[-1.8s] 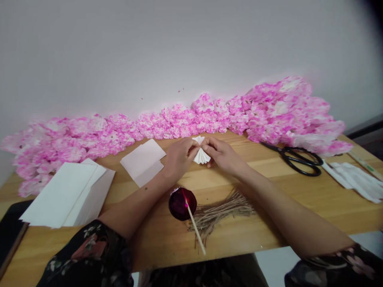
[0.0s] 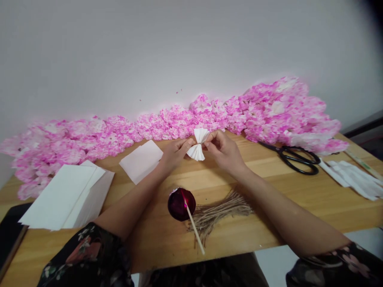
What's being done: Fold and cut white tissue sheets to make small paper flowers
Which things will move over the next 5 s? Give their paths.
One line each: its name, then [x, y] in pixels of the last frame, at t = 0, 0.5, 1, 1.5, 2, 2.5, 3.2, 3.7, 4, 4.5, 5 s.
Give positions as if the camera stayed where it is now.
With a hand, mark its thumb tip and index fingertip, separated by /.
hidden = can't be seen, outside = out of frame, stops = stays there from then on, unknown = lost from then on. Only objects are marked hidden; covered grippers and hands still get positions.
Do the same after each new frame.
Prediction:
white pleated tissue tied with twine: [198, 144] [193, 146] [193, 143] [198, 149] [196, 155] [201, 159] [218, 177] [218, 184] [203, 167] [199, 141] [197, 146]
black scissors: [292, 156] [292, 156] [281, 166] [269, 177] [240, 177] [231, 175] [250, 181] [277, 168] [281, 166] stops
left hand: [195, 142]/[195, 152] [200, 146]/[197, 147] [199, 143]/[194, 142] [204, 152]/[201, 147] [200, 155]/[201, 150] [206, 158]/[208, 156] [204, 156]/[201, 156] [210, 177]/[217, 174] [195, 165]/[195, 165] [201, 150]/[200, 151] [194, 142]/[197, 146]

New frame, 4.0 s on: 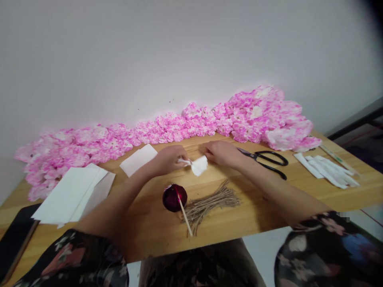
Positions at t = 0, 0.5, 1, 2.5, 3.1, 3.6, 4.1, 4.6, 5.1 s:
white pleated tissue tied with twine: [194, 165] [189, 142] [187, 146] [184, 151] [184, 151] [183, 146] [185, 145] [196, 153] [196, 153]
left hand: [187, 163]/[187, 163] [190, 148]/[191, 151] [185, 143]/[188, 147] [185, 144]/[183, 151] [185, 144]/[182, 150] [182, 142]/[180, 148] [188, 148]/[184, 150] [192, 155]/[192, 154] [193, 156]/[194, 153]
right hand: [207, 154]/[208, 156] [200, 146]/[194, 147] [188, 151]/[191, 149] [188, 153]/[187, 152] [187, 153]/[187, 154] [187, 150]/[193, 151] [188, 148]/[192, 151] [194, 144]/[199, 150] [194, 143]/[197, 148]

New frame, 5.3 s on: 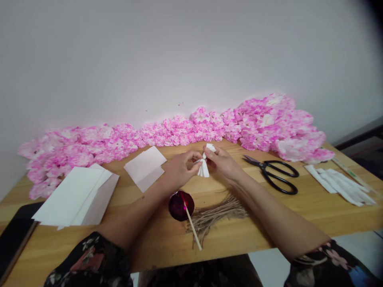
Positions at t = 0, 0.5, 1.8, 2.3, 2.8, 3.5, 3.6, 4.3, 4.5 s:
white pleated tissue tied with twine: [205, 159] [203, 160] [193, 155] [195, 158] [190, 152] [190, 152] [190, 152] [193, 154] [193, 151]
left hand: [200, 163]/[202, 161] [202, 159]/[199, 159] [198, 157]/[191, 159] [198, 156]/[194, 156] [197, 150]/[188, 155] [198, 152]/[187, 158] [198, 153]/[187, 158] [196, 152]/[189, 155] [193, 150]/[189, 149]
right hand: [204, 149]/[205, 155] [200, 152]/[204, 155] [199, 159]/[192, 158] [198, 157]/[193, 147] [195, 159]/[190, 160] [196, 159]/[198, 166] [196, 159]/[198, 166] [197, 158]/[197, 164] [198, 155]/[193, 152]

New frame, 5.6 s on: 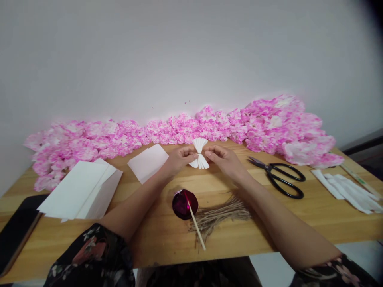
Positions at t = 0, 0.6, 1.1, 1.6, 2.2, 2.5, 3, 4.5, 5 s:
white pleated tissue tied with twine: [199, 153] [198, 154] [197, 150] [198, 149] [201, 154] [201, 156] [198, 154] [209, 148] [204, 149]
left hand: [201, 156]/[201, 154] [196, 148]/[193, 150] [193, 146]/[189, 147] [201, 155]/[196, 151] [200, 158]/[200, 154] [200, 159]/[201, 155] [198, 149]/[196, 151] [195, 147]/[192, 144] [194, 152]/[191, 147]
right hand: [204, 153]/[203, 154] [205, 152]/[204, 157] [204, 154]/[203, 152] [204, 157]/[201, 144] [208, 153]/[204, 143] [206, 152]/[205, 149] [204, 151]/[207, 155] [213, 147]/[214, 136] [210, 149]/[211, 140]

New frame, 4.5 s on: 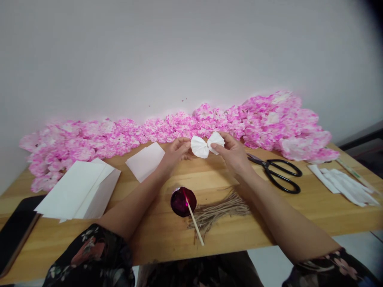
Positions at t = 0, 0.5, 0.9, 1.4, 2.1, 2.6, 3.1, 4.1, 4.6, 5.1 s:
white pleated tissue tied with twine: [207, 145] [202, 146] [202, 146] [200, 148] [199, 150] [199, 152] [200, 153] [196, 149] [196, 153] [202, 157]
left hand: [192, 144]/[189, 142] [192, 150]/[189, 145] [198, 152]/[193, 145] [191, 145]/[189, 145] [199, 153]/[199, 147] [195, 153]/[196, 152] [195, 152]/[195, 152] [190, 151]/[193, 150] [195, 154]/[197, 152] [193, 154]/[191, 158]
right hand: [210, 144]/[211, 134] [207, 146]/[209, 137] [207, 146]/[209, 138] [206, 147]/[207, 141] [202, 150]/[203, 144] [210, 147]/[205, 138] [211, 147]/[209, 138] [211, 148]/[209, 134] [202, 155]/[197, 150] [207, 158]/[205, 160]

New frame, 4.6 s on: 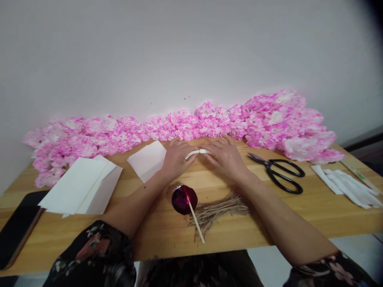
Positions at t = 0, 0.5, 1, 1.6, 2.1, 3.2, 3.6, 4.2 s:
left hand: [197, 153]/[199, 151] [195, 153]/[192, 157] [196, 156]/[194, 156] [194, 155]/[192, 157] [195, 156]/[194, 158] [205, 157]/[197, 151] [203, 153]/[202, 151] [201, 152]/[202, 149]
right hand: [204, 154]/[199, 149] [209, 156]/[207, 158] [198, 156]/[200, 159] [198, 156]/[202, 162] [208, 148]/[208, 151] [206, 148]/[208, 151] [204, 148]/[203, 148] [206, 151]/[201, 150]

